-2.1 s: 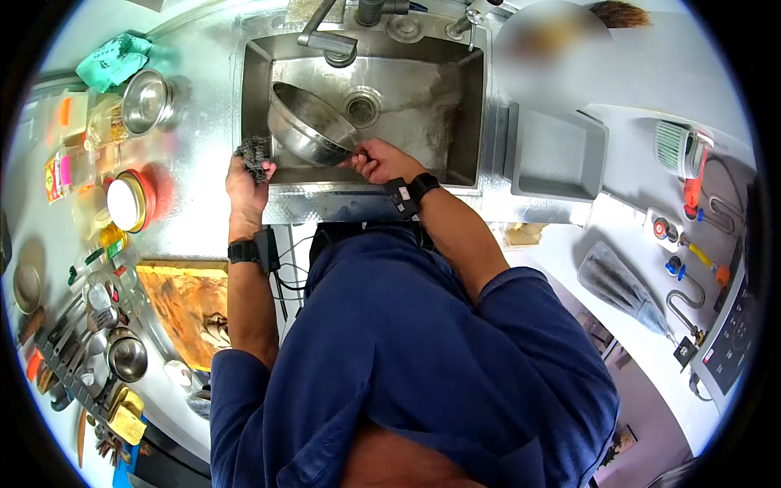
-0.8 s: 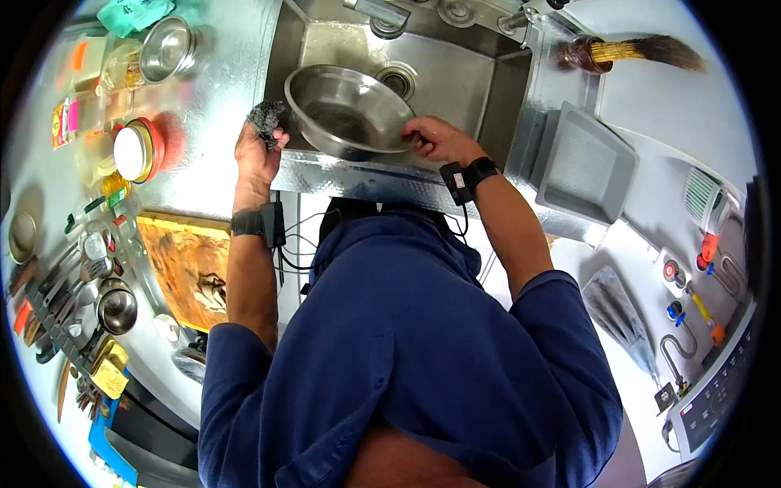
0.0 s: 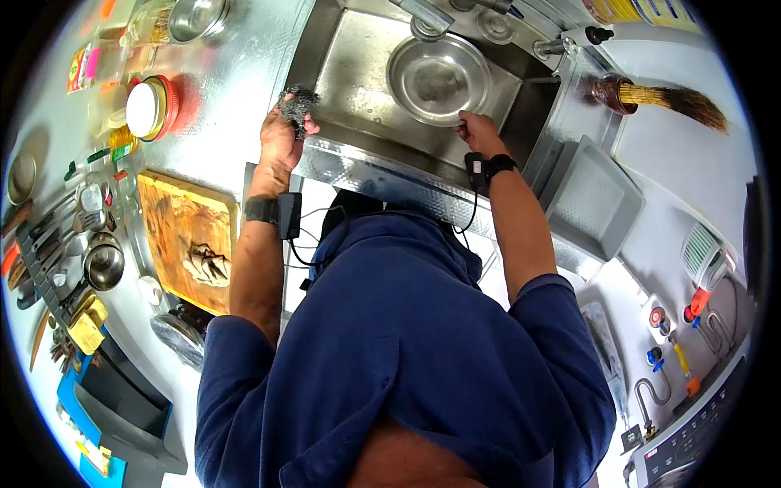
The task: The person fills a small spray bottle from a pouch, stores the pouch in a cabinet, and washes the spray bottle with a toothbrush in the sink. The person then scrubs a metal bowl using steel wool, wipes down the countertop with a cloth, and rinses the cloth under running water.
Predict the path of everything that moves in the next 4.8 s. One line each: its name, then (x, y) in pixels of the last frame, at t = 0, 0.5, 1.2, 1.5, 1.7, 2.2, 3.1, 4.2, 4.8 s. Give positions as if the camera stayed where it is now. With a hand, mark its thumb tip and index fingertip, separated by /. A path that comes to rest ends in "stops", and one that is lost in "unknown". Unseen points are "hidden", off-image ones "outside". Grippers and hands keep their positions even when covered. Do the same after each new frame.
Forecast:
steel wool scrubber: (297, 107) (364, 107) (507, 91) stops
beige cloth: (206, 264) (206, 264) (206, 264) (206, 264) (206, 264) (200, 273) (195, 228) (276, 138) (267, 24)
left hand: (288, 98)/(298, 98) (373, 97)/(372, 97) (382, 115)/(390, 113) (246, 162)/(261, 152) (200, 228)/(195, 220) (190, 282)/(182, 277) (167, 233)/(170, 210) (263, 152)/(266, 131) (252, 37)/(241, 14)
right hand: (460, 113)/(457, 117) (443, 117)/(449, 120) (503, 113)/(519, 97) (479, 129)/(485, 118) (464, 136)/(472, 124) (392, 165)/(394, 153) (402, 196)/(405, 182) (438, 171)/(443, 162) (451, 211)/(457, 201)

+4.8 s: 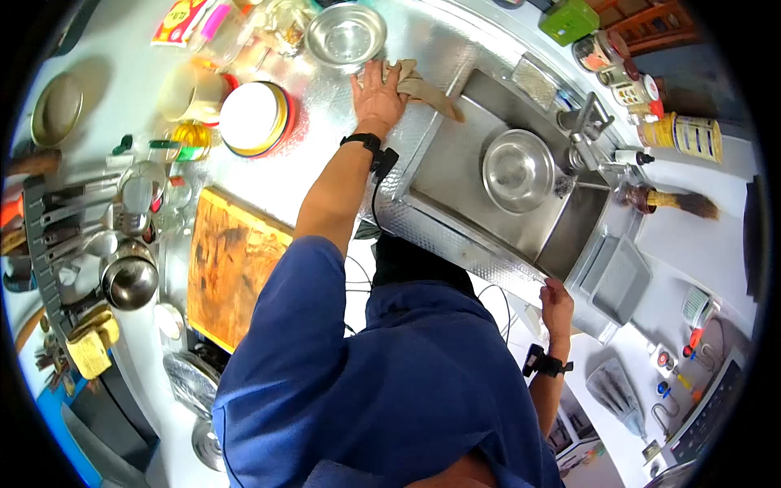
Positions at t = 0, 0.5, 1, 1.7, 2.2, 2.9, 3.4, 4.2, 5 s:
beige cloth: (417, 88) (362, 90) (430, 39) (408, 66) (443, 206) (524, 260) (510, 254) (590, 205) (599, 193)
left hand: (403, 95)/(399, 65) (366, 98)/(341, 80) (432, 38)/(420, 15) (413, 90)/(411, 68) (470, 238)/(470, 219) (537, 298)/(549, 294) (536, 293)/(549, 290) (601, 237)/(605, 228) (613, 211)/(614, 204)
right hand: (544, 290)/(547, 282) (541, 293)/(543, 287) (528, 318)/(530, 313) (521, 321)/(523, 316) (524, 342)/(525, 337) (518, 365)/(520, 360) (521, 359)/(521, 353) (507, 394)/(508, 391) (518, 396)/(520, 395)

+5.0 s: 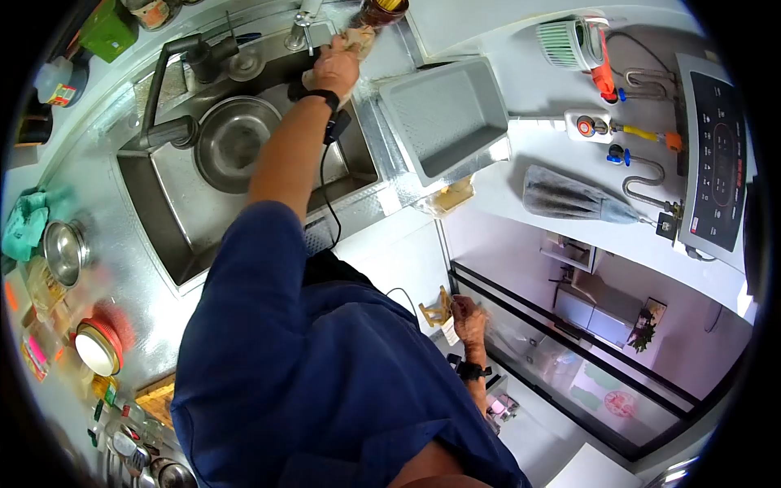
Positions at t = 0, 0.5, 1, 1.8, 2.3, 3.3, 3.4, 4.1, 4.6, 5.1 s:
beige cloth: (351, 49) (372, 78) (343, 74) (246, 131) (246, 131) (251, 133) (249, 134) (238, 152) (196, 253) (188, 321)
left hand: (354, 59)/(353, 50) (365, 85)/(365, 80) (343, 76)/(338, 69) (254, 183)/(252, 179) (261, 206)/(251, 202) (225, 364)/(218, 360) (232, 364)/(225, 360) (229, 335)/(217, 318) (178, 351)/(177, 327) (201, 416)/(192, 412)
right hand: (452, 304)/(455, 299) (445, 299)/(447, 295) (440, 316)/(441, 312) (378, 205)/(374, 194) (311, 204)/(301, 193) (247, 181)/(230, 167) (239, 180)/(224, 164) (236, 188)/(227, 181) (219, 348)/(185, 333) (193, 382)/(182, 368)

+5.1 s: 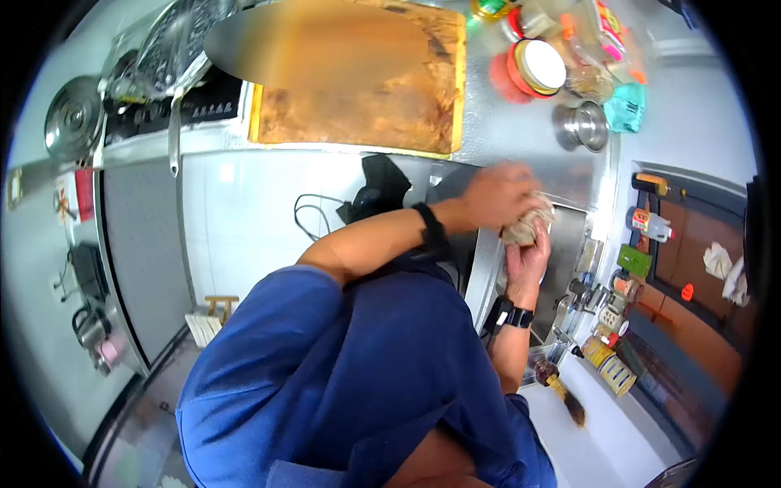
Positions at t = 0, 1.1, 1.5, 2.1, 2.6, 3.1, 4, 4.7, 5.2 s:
beige cloth: (528, 222) (467, 155) (495, 148) (456, 138) (480, 228) (534, 275) (543, 275) (522, 270) (522, 282)
left hand: (532, 199)/(533, 187) (384, 95)/(384, 74) (386, 97)/(384, 77) (380, 95)/(376, 76) (380, 98)/(376, 82) (401, 110)/(400, 94) (521, 264)/(525, 255) (519, 268)/(520, 247) (521, 266)/(509, 264)
right hand: (541, 221)/(535, 203) (481, 159)/(477, 134) (507, 159)/(517, 135) (468, 146)/(469, 118) (496, 231)/(492, 212) (535, 303)/(533, 298) (573, 312)/(575, 311) (518, 277)/(517, 276) (534, 294)/(535, 285)

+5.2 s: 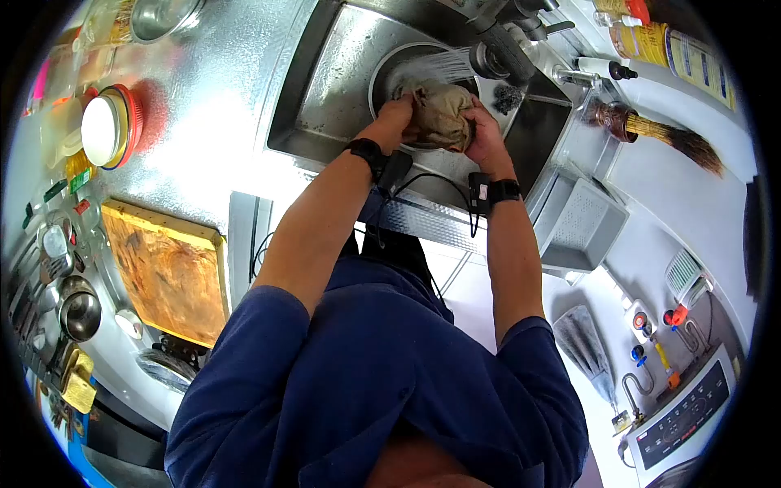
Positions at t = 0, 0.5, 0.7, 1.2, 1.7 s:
beige cloth: (438, 116) (444, 114) (439, 115) (421, 108) (414, 105)
left hand: (417, 97)/(415, 103) (421, 95)/(428, 97) (416, 96)/(425, 95) (416, 104)/(426, 103) (393, 96)/(378, 87)
right hand: (464, 110)/(454, 91) (481, 118)/(479, 107) (485, 114)/(481, 105) (449, 116)/(453, 106) (504, 88)/(502, 84)

